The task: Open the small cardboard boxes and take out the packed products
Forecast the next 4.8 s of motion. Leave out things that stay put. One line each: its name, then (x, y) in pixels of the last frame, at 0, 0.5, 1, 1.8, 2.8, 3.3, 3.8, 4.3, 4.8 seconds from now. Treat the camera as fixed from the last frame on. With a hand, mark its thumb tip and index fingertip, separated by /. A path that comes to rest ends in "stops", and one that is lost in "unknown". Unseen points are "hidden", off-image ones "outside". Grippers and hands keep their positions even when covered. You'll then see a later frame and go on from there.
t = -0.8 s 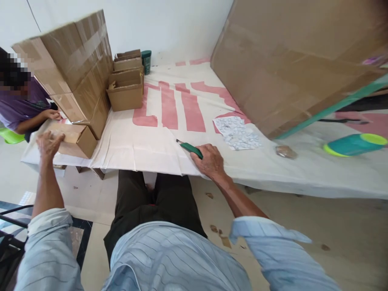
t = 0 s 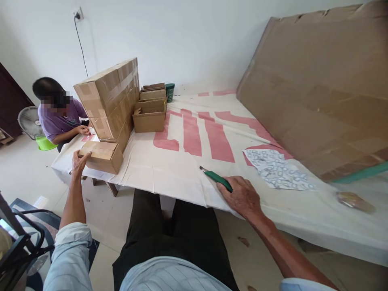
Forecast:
small taped cardboard box: (101, 157) (136, 160) (151, 162) (187, 171) (181, 171) (188, 177) stops
green utility knife: (218, 179) (217, 179) (216, 179) hidden (215, 193) stops
small white sticker: hidden hidden hidden (136, 181) (136, 181) (157, 172) stops
left hand: (90, 153)/(83, 151) (121, 165)/(114, 159) (138, 176)/(130, 150) (163, 194)/(151, 162) (170, 192)/(159, 161) (181, 190)/(169, 157) stops
right hand: (219, 184)/(220, 181) (220, 184)/(220, 181) (220, 184)/(220, 181) (230, 174)/(219, 174) (200, 163)/(197, 156) (172, 165)/(175, 167) (169, 166)/(177, 172) (171, 166)/(174, 171) (171, 165)/(173, 172)

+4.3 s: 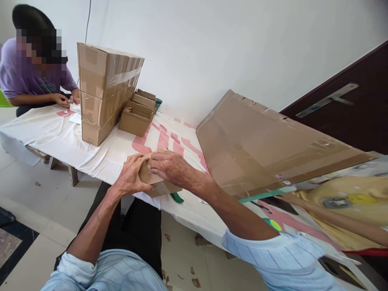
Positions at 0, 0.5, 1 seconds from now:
right hand: (150, 167)/(151, 172) (151, 166)/(150, 172) (153, 159)/(154, 167)

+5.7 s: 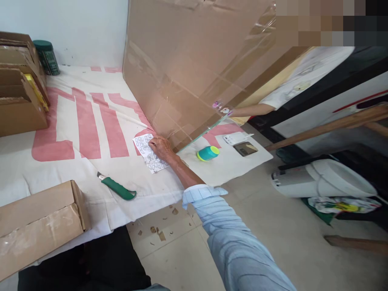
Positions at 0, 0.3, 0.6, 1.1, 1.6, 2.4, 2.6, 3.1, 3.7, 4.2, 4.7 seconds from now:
small taped cardboard box: hidden hidden hidden (39, 234) (42, 247) (46, 245) (45, 247) (44, 246) (43, 248) (26, 275) (22, 282)
green utility knife: (118, 188) (118, 188) (118, 188) (118, 188) (118, 188) (118, 188) (118, 188) (118, 188) (118, 188) (116, 184) (118, 179)

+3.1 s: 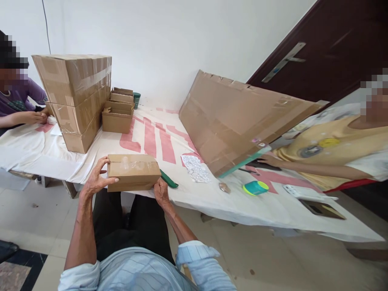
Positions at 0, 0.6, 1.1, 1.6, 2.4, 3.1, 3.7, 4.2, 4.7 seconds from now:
green utility knife: (167, 179) (167, 179) (165, 175) (165, 174) (136, 159) (148, 157) (159, 155) (170, 173) hidden
left hand: (117, 179)/(112, 164) (117, 173)/(113, 164) (116, 173)/(112, 165) (117, 174)/(113, 164) (118, 178)/(114, 164) (117, 178)/(114, 165) (116, 176)/(112, 162) (116, 175)/(111, 155) (116, 173)/(109, 154)
right hand: (155, 180)/(154, 185) (155, 180)/(155, 185) (161, 175)/(160, 173) (166, 177)/(165, 177) (135, 160)/(134, 163) unknown

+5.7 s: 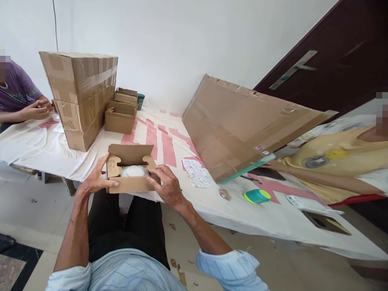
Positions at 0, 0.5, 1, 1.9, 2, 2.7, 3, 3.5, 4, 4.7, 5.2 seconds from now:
small taped cardboard box: (130, 171) (135, 170) (136, 172) (133, 172) (132, 172) (130, 172) (132, 171) (134, 170) (136, 160) (153, 152) (153, 152)
pink packet with white bottle: (133, 171) (133, 171) (133, 171) (133, 172) (133, 173) (132, 171) (135, 169) (136, 169) (158, 149) (133, 183) (135, 168)
left hand: (118, 182)/(110, 152) (118, 182)/(110, 152) (118, 189)/(111, 154) (118, 187)/(111, 154) (118, 187)/(111, 154) (119, 185)/(112, 154) (121, 184)/(115, 153) (121, 183)/(115, 153) (126, 168)/(118, 142) (121, 184)/(109, 161) (126, 167)/(117, 153)
right hand: (149, 176)/(146, 174) (165, 162)/(162, 157) (163, 167)/(159, 171) unknown

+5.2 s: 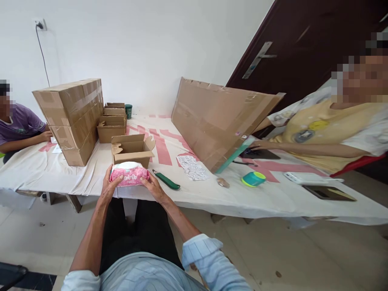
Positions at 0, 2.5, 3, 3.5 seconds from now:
pink packet with white bottle: (129, 174) (121, 142) (97, 152) (91, 167)
right hand: (140, 177)/(137, 168) (145, 141)/(136, 134) unknown

